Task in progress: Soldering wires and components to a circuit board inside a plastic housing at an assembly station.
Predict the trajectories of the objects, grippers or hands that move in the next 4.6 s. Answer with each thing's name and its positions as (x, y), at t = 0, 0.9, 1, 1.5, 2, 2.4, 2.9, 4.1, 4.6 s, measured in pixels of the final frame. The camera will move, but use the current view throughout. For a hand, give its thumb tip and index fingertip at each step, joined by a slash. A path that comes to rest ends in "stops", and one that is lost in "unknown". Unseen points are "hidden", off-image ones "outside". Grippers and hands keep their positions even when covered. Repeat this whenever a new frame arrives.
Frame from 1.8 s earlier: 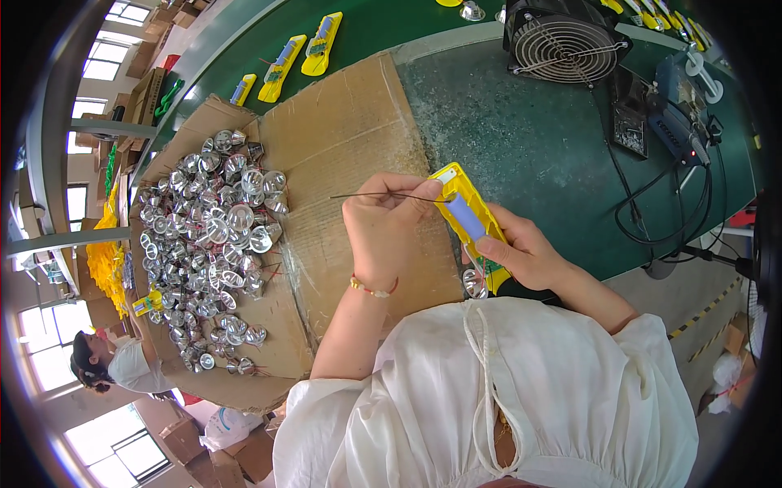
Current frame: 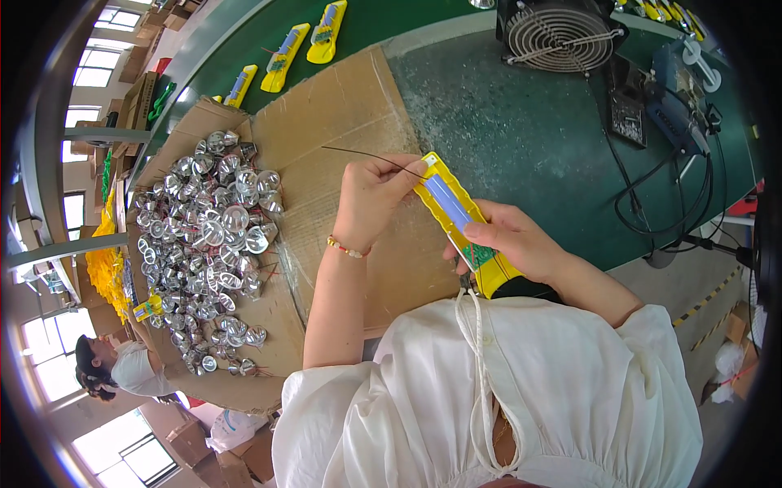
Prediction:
yellow plastic housing with battery and circuit board: (462, 226) (390, 25) (392, 7) outside stops
yellow plastic housing with battery and circuit board: (285, 57) (285, 57) (289, 45) (356, 89) (365, 153) stops
soldering iron with grey handle: (676, 120) (676, 120) (676, 120) (676, 120) (662, 119) (691, 148) (690, 159) (478, 171) (484, 169)
silver reflector cup with wires: (468, 283) (393, 84) (374, 44) (374, 21) stops
silver reflector cup with wires: hidden hidden hidden hidden hidden (335, 242) (335, 242) hidden (357, 248)
left hand: (420, 162)/(423, 162) (340, 35)/(313, 27) (325, 43)/(307, 36) (350, 127)/(347, 131) (240, 191)/(216, 183) (306, 226)/(288, 213) (333, 202)/(331, 192) (372, 191)/(370, 199) (372, 191)/(370, 199)
right hand: (467, 224)/(450, 224) (413, 51)/(419, 59) (407, 24)/(416, 26) (515, 128)/(523, 105) (649, 96)/(656, 91) (677, 128)/(682, 129) (691, 162)/(693, 165) (445, 170)/(454, 165) (459, 163)/(463, 161)

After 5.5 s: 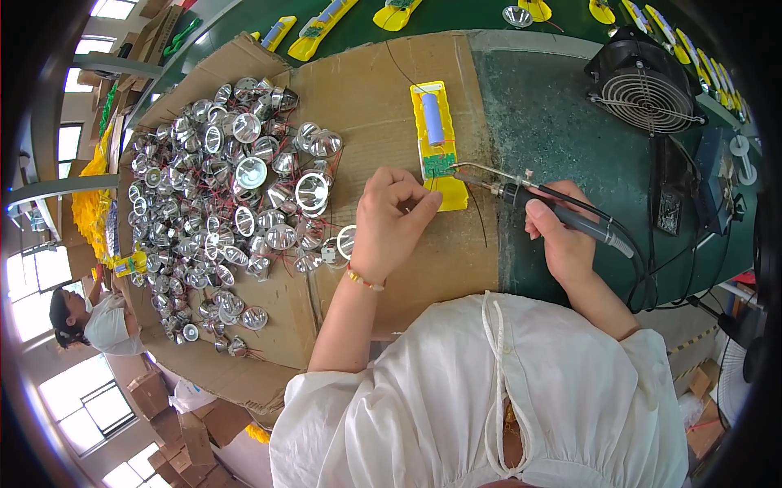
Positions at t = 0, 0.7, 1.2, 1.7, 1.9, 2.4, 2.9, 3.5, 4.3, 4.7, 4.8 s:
yellow plastic housing with battery and circuit board: (437, 146) (437, 146) (439, 144) (501, 12) stops
yellow plastic housing with battery and circuit board: (397, 10) (397, 10) (397, 10) outside (431, 7) (459, 168) stops
soldering iron with grey handle: (556, 211) (569, 208) (597, 213) (601, 218) (602, 218) (596, 210) (599, 243) (578, 253) (567, 245) (571, 241) (570, 240)
silver reflector cup with wires: hidden (402, 250) (420, 224) (488, 30) stops
silver reflector cup with wires: hidden hidden hidden hidden (401, 244) (401, 244) (406, 255) (422, 264) hidden hidden hidden
left hand: (435, 198)/(430, 197) (435, 192)/(427, 194) (423, 183)/(415, 185) (435, 2)/outside (431, 42)/(404, 42) (379, 254)/(355, 238) (396, 240)/(389, 233) (418, 227)/(418, 217) (450, 211)/(444, 218) unknown
right hand: (531, 200)/(534, 194) (552, 195)/(551, 189) (577, 201)/(575, 198) (572, 203)/(575, 200) (572, 205)/(573, 203) (586, 196)/(582, 190) (580, 220)/(578, 212) (557, 239)/(560, 228) (542, 232)/(548, 225) (551, 227)/(553, 219) (550, 227)/(551, 219)

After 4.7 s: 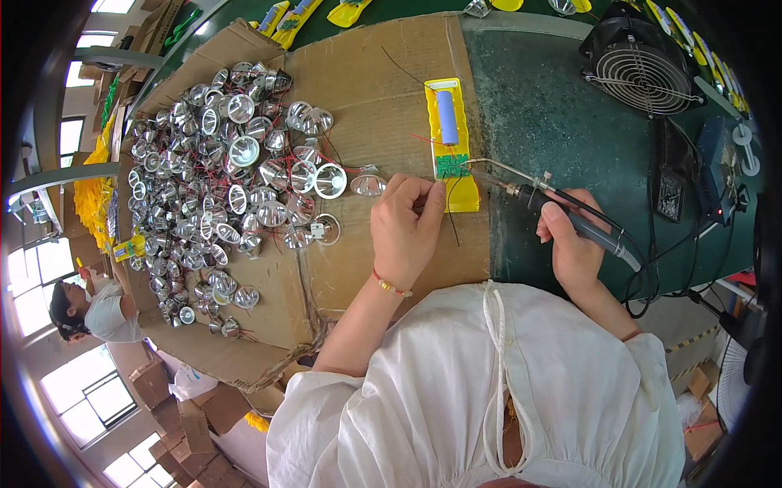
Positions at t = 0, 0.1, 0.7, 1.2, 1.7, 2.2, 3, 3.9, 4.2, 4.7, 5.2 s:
yellow plastic housing with battery and circuit board: (349, 10) (349, 10) (349, 10) (349, 10) outside (429, 112) (439, 148) stops
soldering iron with grey handle: (565, 216) (564, 215) (559, 210) (590, 208) (589, 202) (590, 191) (591, 212) (542, 222) (555, 218) (564, 225) (551, 223)
silver reflector cup with wires: (368, 183) (368, 183) (368, 183) (368, 183) (368, 183) (379, 196) (396, 217) hidden hidden (415, 232) (423, 225)
right hand: (545, 205)/(547, 197) (544, 204)/(546, 197) (536, 197)/(537, 191) (574, 191)/(572, 185) (570, 185)/(572, 183) (577, 180)/(576, 176) (576, 195)/(573, 188) (520, 212)/(528, 204) (530, 210)/(536, 202) (539, 215)/(544, 207) (524, 213)/(530, 207)

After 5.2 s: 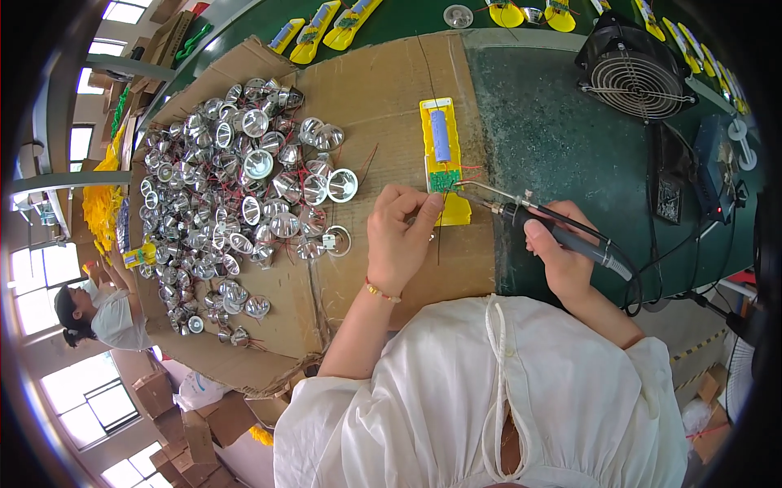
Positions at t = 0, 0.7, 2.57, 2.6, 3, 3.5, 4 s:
soldering iron with grey handle: (552, 229) (552, 219) (589, 225) (589, 228) (541, 222) (548, 216) (542, 214)
silver reflector cup with wires: (430, 234) hidden (437, 19) stops
silver reflector cup with wires: (342, 185) (342, 185) (377, 198) (377, 198) (414, 237) stops
left hand: (437, 201)/(434, 203) (438, 204)/(435, 209) (378, 168)/(367, 165) (385, 173)/(377, 173) (424, 191)/(417, 195) (425, 189)/(420, 195) (423, 184)/(417, 194)
right hand: (527, 220)/(533, 215) (525, 207)/(528, 202) (560, 207)/(564, 201) (557, 210)/(561, 204) (510, 210)/(518, 202) (520, 203)/(525, 197) (513, 201)/(519, 196)

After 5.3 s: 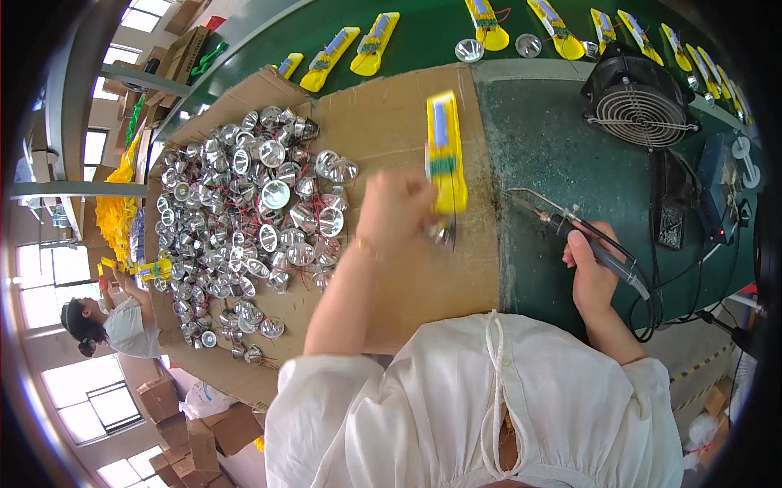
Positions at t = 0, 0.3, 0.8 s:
yellow plastic housing with battery and circuit board: (445, 152) (428, 20) (428, 20)
yellow plastic housing with battery and circuit board: (330, 59) (324, 59) (430, 185)
soldering iron with grey handle: (589, 245) (604, 256) (600, 243)
silver reflector cup with wires: (437, 229) (429, 54) (429, 54)
left hand: (427, 181)/(426, 191) (381, 59)/(357, 53) (453, 240)/(415, 214)
right hand: (569, 230)/(571, 227) (589, 239)/(589, 236) (586, 231)/(586, 227)

